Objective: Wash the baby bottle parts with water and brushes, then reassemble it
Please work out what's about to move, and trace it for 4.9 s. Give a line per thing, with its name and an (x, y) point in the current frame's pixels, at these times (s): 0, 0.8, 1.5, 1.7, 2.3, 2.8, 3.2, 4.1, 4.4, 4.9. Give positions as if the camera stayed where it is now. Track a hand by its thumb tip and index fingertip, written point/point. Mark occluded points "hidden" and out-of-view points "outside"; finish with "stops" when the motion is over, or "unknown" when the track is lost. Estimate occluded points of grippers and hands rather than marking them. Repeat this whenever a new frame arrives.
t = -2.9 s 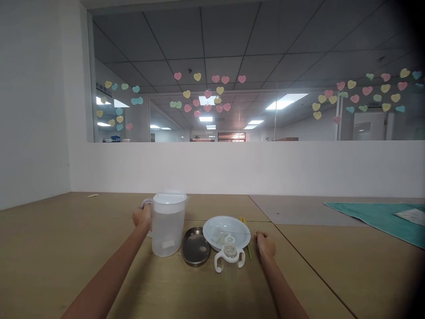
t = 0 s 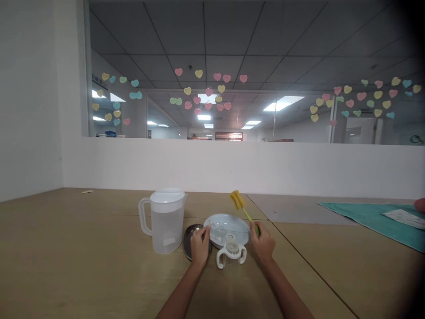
yellow sponge brush with green handle: (244, 210) (237, 220) (234, 224) (229, 230) (241, 220) (239, 221) (236, 228) (233, 232) (236, 230) (235, 229)
clear straw with white weight: (206, 230) (207, 226) (206, 223) (206, 222) (194, 228) (193, 234) (192, 241) stops
left hand: (209, 227)/(211, 227) (208, 227)/(211, 226) (206, 227)/(208, 224) (206, 227)/(207, 223) (197, 226)/(197, 227) (200, 232)/(202, 232) (219, 236)/(220, 238) (219, 236)/(220, 239) (219, 237)/(219, 240) (219, 236)/(220, 236)
right hand: (253, 223)/(252, 225) (248, 232)/(244, 226) (249, 233)/(247, 232) (249, 237)/(246, 236) (255, 230)/(254, 226) (252, 229)/(249, 227) (249, 229)/(249, 231) (246, 232)/(246, 235) (250, 230)/(249, 233) (251, 229)/(251, 231)

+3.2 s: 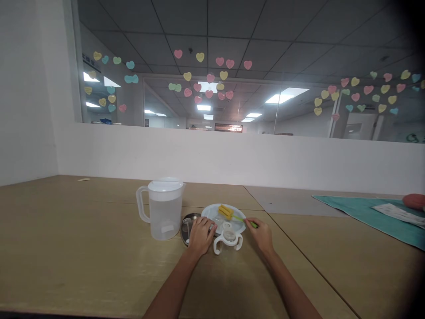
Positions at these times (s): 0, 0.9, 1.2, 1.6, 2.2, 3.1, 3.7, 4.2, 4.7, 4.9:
yellow sponge brush with green handle: (236, 217) (232, 222) (236, 219) (236, 218) (229, 218) (239, 209) (238, 210) (237, 211) (236, 219) (235, 217)
clear dome bottle cap: hidden hidden hidden hidden (215, 213) (194, 215) (194, 217) (195, 221) stops
left hand: (216, 225)/(217, 226) (216, 225)/(217, 228) (216, 225)/(216, 229) (216, 225)/(217, 225) (212, 221)/(211, 208) (196, 215)/(190, 205) (196, 216)/(191, 213) (196, 225)/(197, 217) (216, 225)/(218, 231) (215, 225)/(218, 231)
right hand: (246, 218)/(245, 221) (243, 222)/(242, 224) (246, 220)/(245, 223) (247, 218)/(247, 220) (244, 219)/(244, 222) (252, 216)/(254, 219) (253, 217)/(251, 216) (253, 218)/(251, 217) (253, 218)/(251, 217) (256, 214)/(252, 216)

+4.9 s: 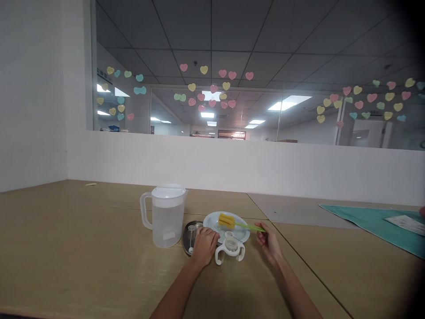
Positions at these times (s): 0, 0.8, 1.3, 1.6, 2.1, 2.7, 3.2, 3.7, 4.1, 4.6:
yellow sponge brush with green handle: (238, 225) (242, 223) (242, 225) (238, 222) (242, 228) (247, 226) (243, 231) (239, 231) (246, 228) (249, 230)
clear silicone nipple: hidden hidden (221, 226) (215, 223) (216, 224) (220, 225) (202, 225) (199, 228) (195, 227) hidden
left hand: (218, 233)/(221, 240) (217, 226)/(219, 228) (220, 227)/(220, 228) (214, 225)/(218, 225) (214, 227)/(217, 228) (216, 229)/(219, 232) (201, 227)/(205, 227) (199, 230)/(201, 232) (197, 234)/(200, 235) (196, 225)/(199, 222)
right hand: (260, 223)/(256, 225) (259, 221)/(253, 225) (262, 220)/(255, 225) (263, 219)/(257, 225) (265, 221)/(266, 232) (269, 221)/(269, 232) (268, 222)/(268, 231) (262, 221)/(261, 230) (271, 220)/(267, 229) (272, 222)/(263, 231)

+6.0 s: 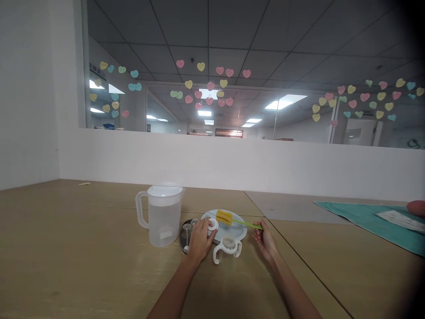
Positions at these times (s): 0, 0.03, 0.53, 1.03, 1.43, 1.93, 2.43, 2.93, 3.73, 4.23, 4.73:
baby bottle with white handles: (228, 247) (228, 247) (228, 247) (228, 247) (228, 247) (228, 247) (228, 247) (228, 247) (228, 247) (228, 247) (239, 250)
white bottle collar ring: (212, 225) (212, 225) (211, 225) (212, 225) (212, 225) (212, 227) (209, 225) (209, 221) (198, 235) (197, 237) (196, 239)
left hand: (215, 229)/(214, 226) (215, 229)/(214, 226) (214, 230)/(214, 225) (214, 229)/(214, 226) (215, 230)/(215, 227) (216, 229)/(210, 215) (211, 227)/(207, 214) (209, 224)/(208, 215) (200, 232)/(201, 226) (217, 238)/(220, 231) (244, 262)/(239, 234)

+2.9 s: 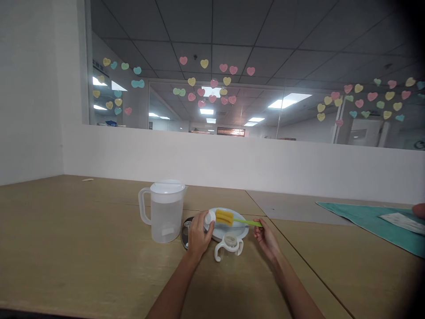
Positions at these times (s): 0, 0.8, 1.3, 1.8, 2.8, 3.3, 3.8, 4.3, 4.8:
yellow sponge brush with green handle: (236, 221) (245, 219) (245, 220) (244, 218) (239, 214) (239, 208) (246, 215) (243, 218) (238, 234)
baby bottle with white handles: (230, 245) (230, 245) (230, 245) (241, 247) (204, 219) (209, 217) (223, 231) (234, 246) (232, 250)
white bottle collar ring: (211, 219) (199, 232) (198, 234) stops
left hand: (210, 222)/(209, 213) (201, 230)/(202, 223) (219, 235)/(222, 229) (245, 260)/(240, 232) (205, 225)/(216, 215) (216, 228)/(225, 221) (226, 237)/(220, 221) (235, 254)/(233, 241) (233, 255)/(232, 236)
right hand: (258, 218)/(255, 221) (265, 218)/(262, 222) (265, 219)/(263, 223) (265, 219)/(263, 223) (257, 217)/(251, 219) (263, 215)/(259, 219) (257, 228)/(255, 224) (248, 236)/(246, 233) (251, 229)/(249, 223)

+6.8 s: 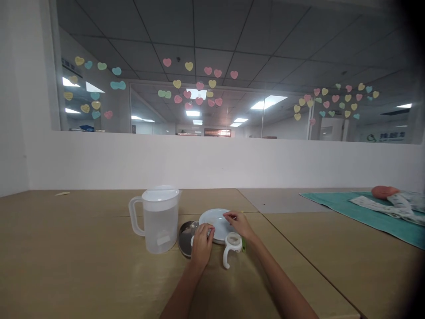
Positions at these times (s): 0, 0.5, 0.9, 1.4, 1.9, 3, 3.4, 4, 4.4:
right hand: (225, 215)/(223, 217) (252, 203)/(245, 212) (243, 206)/(237, 215) (243, 208)/(238, 217) (244, 207)/(238, 218) (244, 207)/(238, 216) (241, 207)/(235, 217) (227, 216)/(222, 225) (245, 209)/(228, 218)

